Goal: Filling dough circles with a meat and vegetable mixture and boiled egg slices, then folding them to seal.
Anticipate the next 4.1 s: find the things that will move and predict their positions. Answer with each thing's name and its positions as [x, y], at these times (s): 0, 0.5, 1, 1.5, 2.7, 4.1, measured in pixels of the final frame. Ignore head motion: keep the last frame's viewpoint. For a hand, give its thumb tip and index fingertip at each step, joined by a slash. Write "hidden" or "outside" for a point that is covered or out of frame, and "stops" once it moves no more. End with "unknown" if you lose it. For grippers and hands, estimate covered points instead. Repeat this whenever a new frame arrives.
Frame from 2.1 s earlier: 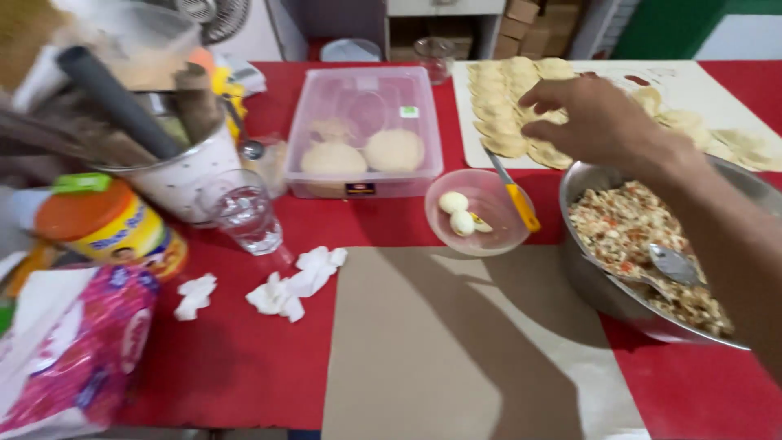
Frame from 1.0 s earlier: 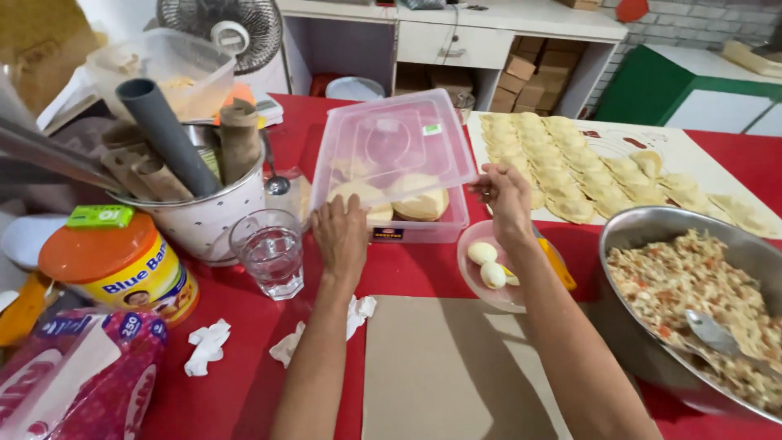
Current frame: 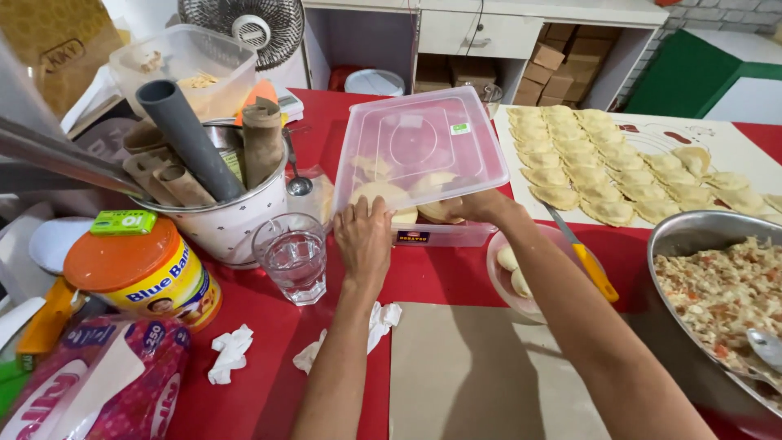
translucent plastic container lid: [418, 149] [419, 147] [421, 147] [421, 147] [421, 143] [442, 181]
flat dough circle: [440, 192] [440, 193] [440, 193] [441, 192] [497, 213] outside
left hand: [386, 214]/[382, 203] [388, 212]/[382, 204] [390, 214]/[382, 204] [388, 214]/[380, 203] [388, 212]/[383, 201] outside
right hand: [452, 225]/[455, 201] [460, 224]/[457, 201] [451, 220]/[451, 204] [453, 217]/[455, 212] [520, 201]/[520, 195] outside

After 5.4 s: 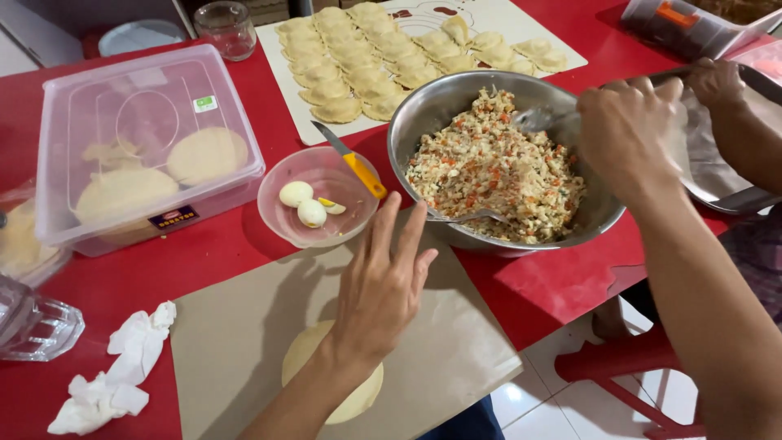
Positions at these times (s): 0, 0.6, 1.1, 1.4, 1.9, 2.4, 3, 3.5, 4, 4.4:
metal spoon: [556, 119] [513, 119] [483, 118] [466, 118] [511, 135] [514, 161] [521, 168] [515, 167] [511, 175] [521, 170]
metal fork: [462, 219] [462, 219] [462, 219] [471, 216] [413, 184] [412, 175] [431, 188] [425, 191] [432, 196] [427, 184]
left hand: [433, 252]/[422, 204] [457, 238]/[402, 172] [450, 227]/[433, 192] [445, 215]/[444, 219] [386, 208]/[384, 209] [380, 188]/[376, 193] [395, 189]/[389, 200] [390, 195]/[389, 200] [397, 194]/[391, 212] [390, 189]/[388, 201]
right hand: [576, 123]/[587, 129] [492, 92]/[513, 104] [502, 88]/[500, 108] [493, 110]/[486, 122] [522, 138]/[517, 131] [535, 164]/[529, 156] [548, 165]/[539, 165] [551, 163]/[540, 166] [545, 172]/[535, 173] [556, 169]/[546, 171]

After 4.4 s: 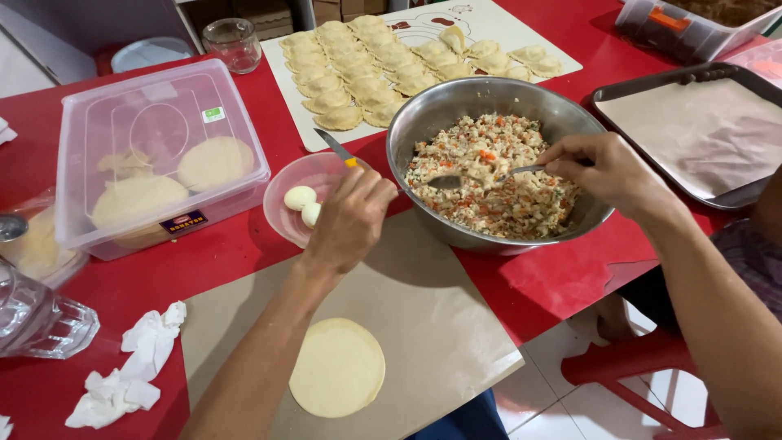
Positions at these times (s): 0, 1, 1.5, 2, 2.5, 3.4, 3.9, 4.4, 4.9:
metal spoon: [516, 171] [512, 178] [515, 191] [515, 188] [491, 213] [513, 182] [386, 298] [362, 330] [362, 328]
metal fork: [422, 185] [436, 185] [416, 165] [401, 177] [391, 192] [381, 182] [270, 308] [265, 360] [286, 380]
left hand: [386, 190]/[385, 200] [416, 180]/[410, 186] [382, 167]/[382, 172] [366, 186]/[362, 193] [359, 203]/[353, 210] [344, 202]/[350, 215] [234, 350]/[242, 351] [242, 399]/[245, 396] [258, 421]/[266, 415]
right hand: [546, 168]/[537, 170] [540, 174]/[533, 172] [544, 187]/[540, 187] [537, 187]/[530, 188] [515, 208]/[515, 216] [542, 179]/[533, 180] [409, 286]/[401, 286] [402, 312]/[374, 319] [400, 310]/[374, 314]

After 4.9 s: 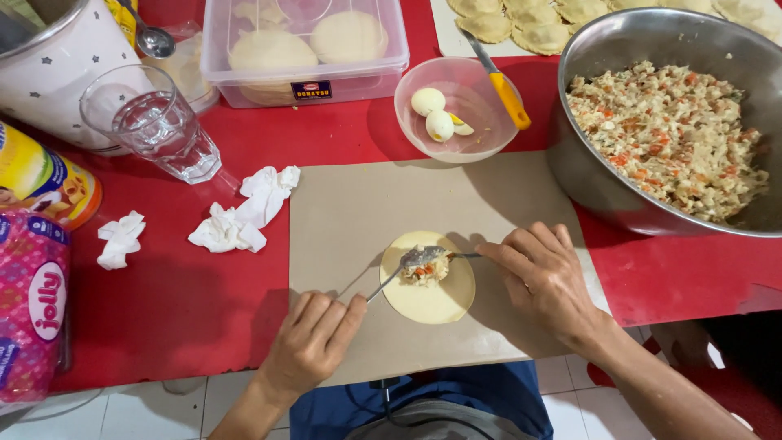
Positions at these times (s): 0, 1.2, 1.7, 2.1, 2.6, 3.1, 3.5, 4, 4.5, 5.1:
metal spoon: [462, 255] [460, 263] [470, 273] [476, 253] [479, 282] [473, 277] [486, 282] [485, 279] [487, 279] [489, 293]
metal fork: [392, 276] [399, 300] [397, 301] [394, 296] [386, 281] [386, 279] [376, 277] [386, 298] [375, 306] [438, 310]
left hand: [352, 303]/[359, 301] [362, 330]/[371, 319] [357, 326]/[370, 318] [351, 323]/[366, 317] [342, 297]/[355, 305] [330, 299]/[357, 301] [318, 306]/[343, 302] [346, 329]/[358, 324] [324, 351]/[336, 341] [429, 371]/[424, 370]
right hand: [507, 251]/[480, 246] [504, 265]/[485, 264] [517, 278]/[498, 278] [522, 257]/[507, 259] [520, 289]/[514, 290] [516, 292]/[504, 292] [531, 287]/[523, 298] [530, 276]/[515, 273] [534, 281]/[522, 283] [530, 297]/[512, 306]

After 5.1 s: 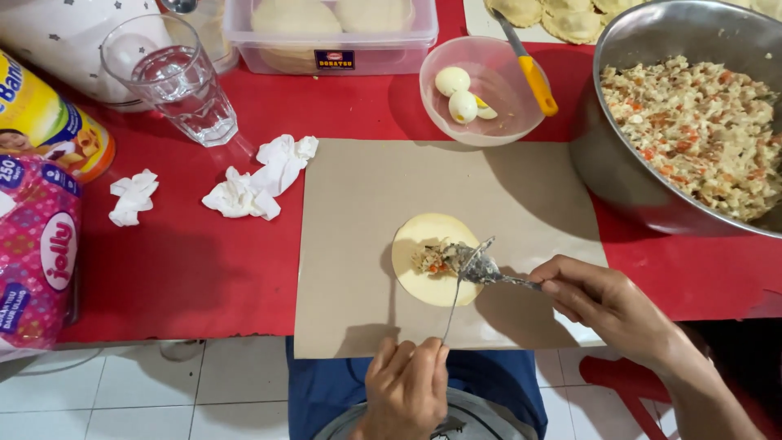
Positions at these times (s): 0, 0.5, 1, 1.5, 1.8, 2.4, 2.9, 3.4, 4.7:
metal spoon: [506, 279] [517, 275] [520, 264] [517, 243] [488, 242] [492, 250] [500, 250] [492, 256] [494, 245]
metal fork: [457, 291] [441, 278] [423, 275] [427, 291] [428, 292] [423, 296] [413, 304] [413, 300] [399, 293]
left hand: [445, 350]/[439, 349] [431, 336]/[428, 332] [411, 333]/[412, 328] [392, 321]/[396, 319] [387, 326]/[392, 321] [384, 320]/[390, 321] [375, 332]/[379, 330] [375, 326]/[380, 326] [353, 311]/[361, 313]
right hand: [548, 286]/[528, 293] [560, 283]/[541, 293] [567, 281]/[553, 270] [578, 248]/[557, 254] [551, 240]/[521, 246] [541, 254]/[525, 245] [545, 255]/[534, 249] [540, 265]/[528, 255] [542, 251]/[530, 241]

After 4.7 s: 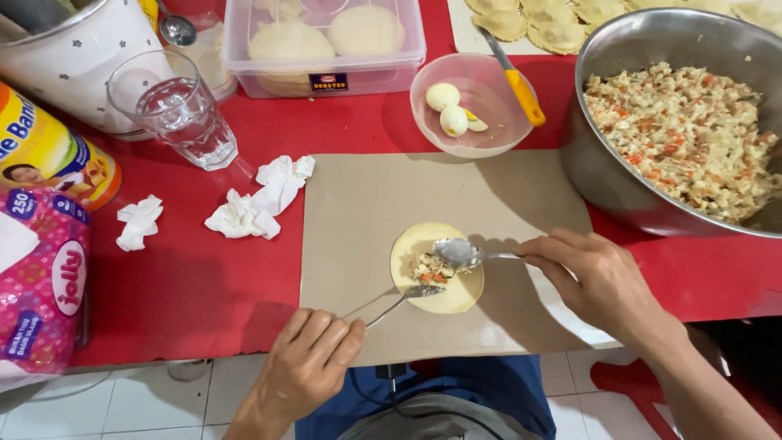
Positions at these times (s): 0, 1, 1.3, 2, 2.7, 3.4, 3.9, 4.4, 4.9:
metal spoon: [486, 255] [497, 265] [501, 268] [497, 270] [586, 193] [686, 105] [606, 113] [648, 140] [667, 140]
metal fork: [393, 307] [401, 287] [400, 281] [409, 279] [384, 302] [380, 299] [363, 274] [366, 271] [369, 269]
left hand: [349, 327]/[357, 329] [360, 314]/[366, 310] [359, 306]/[367, 305] [359, 305]/[368, 304] [337, 322]/[340, 324] [312, 334]/[335, 321] [320, 305]/[318, 306] [301, 300]/[323, 302] [304, 312]/[323, 299]
right hand: [534, 260]/[521, 251] [546, 283]/[527, 272] [553, 286]/[536, 272] [552, 283]/[536, 272] unknown

